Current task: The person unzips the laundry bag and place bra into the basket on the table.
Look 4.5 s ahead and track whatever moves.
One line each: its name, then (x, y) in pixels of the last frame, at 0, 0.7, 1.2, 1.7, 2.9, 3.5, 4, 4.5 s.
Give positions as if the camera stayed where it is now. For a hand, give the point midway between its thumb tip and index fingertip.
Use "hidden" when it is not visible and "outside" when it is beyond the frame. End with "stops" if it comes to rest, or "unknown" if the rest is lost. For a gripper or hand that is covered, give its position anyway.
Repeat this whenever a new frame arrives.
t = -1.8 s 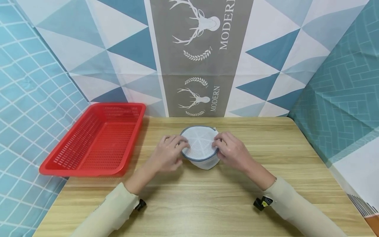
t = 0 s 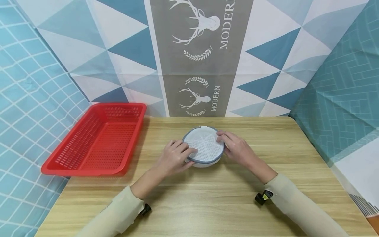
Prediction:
left hand: (193, 158) (187, 151) (185, 150) (179, 150) (181, 151) stops
right hand: (219, 143) (212, 150) (214, 145) (214, 145) (209, 146) (198, 151) (199, 147) (206, 129)

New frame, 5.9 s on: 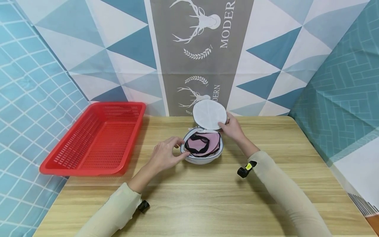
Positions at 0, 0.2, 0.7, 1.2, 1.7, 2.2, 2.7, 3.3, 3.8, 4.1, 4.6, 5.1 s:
left hand: (183, 149) (184, 147) (183, 146) (186, 144) (188, 144) (187, 144) (188, 147) (187, 143) (189, 142) stops
right hand: (219, 118) (217, 126) (219, 120) (219, 125) (214, 132) (214, 138) stops

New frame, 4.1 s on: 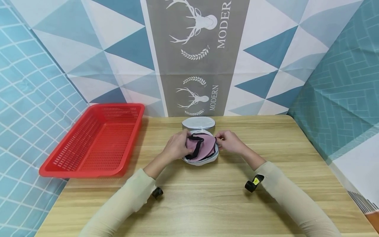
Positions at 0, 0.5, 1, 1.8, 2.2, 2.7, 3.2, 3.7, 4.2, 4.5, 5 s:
pink bra with black straps: (200, 145) (200, 146) (201, 145) (199, 142) (200, 144) (200, 146) (198, 144) (197, 143) (193, 137) (191, 135) (189, 127)
left hand: (188, 143) (189, 144) (188, 144) (185, 137) (188, 137) (189, 139) (186, 135) (184, 134) (176, 131) (174, 130) (172, 123)

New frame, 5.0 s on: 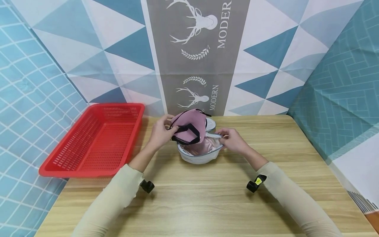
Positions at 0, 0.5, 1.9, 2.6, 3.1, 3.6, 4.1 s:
pink bra with black straps: (189, 126) (185, 118) (158, 117) (145, 114) (136, 112) (130, 111) (126, 109)
left hand: (172, 123) (167, 116) (140, 115) (126, 113) (118, 111) (112, 110) (107, 110)

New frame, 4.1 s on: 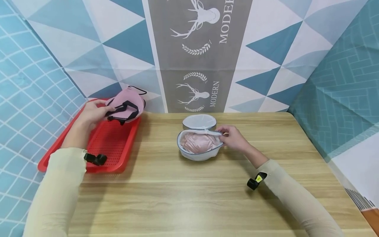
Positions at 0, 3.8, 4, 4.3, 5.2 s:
pink bra with black straps: (126, 105) hidden (111, 124) stops

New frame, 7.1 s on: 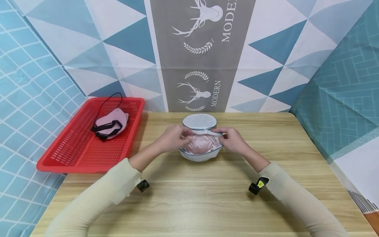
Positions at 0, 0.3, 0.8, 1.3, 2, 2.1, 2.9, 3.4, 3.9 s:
left hand: (189, 138) (185, 143) (185, 148) (187, 149) (189, 146) (189, 145) (188, 148) (187, 143) (191, 143)

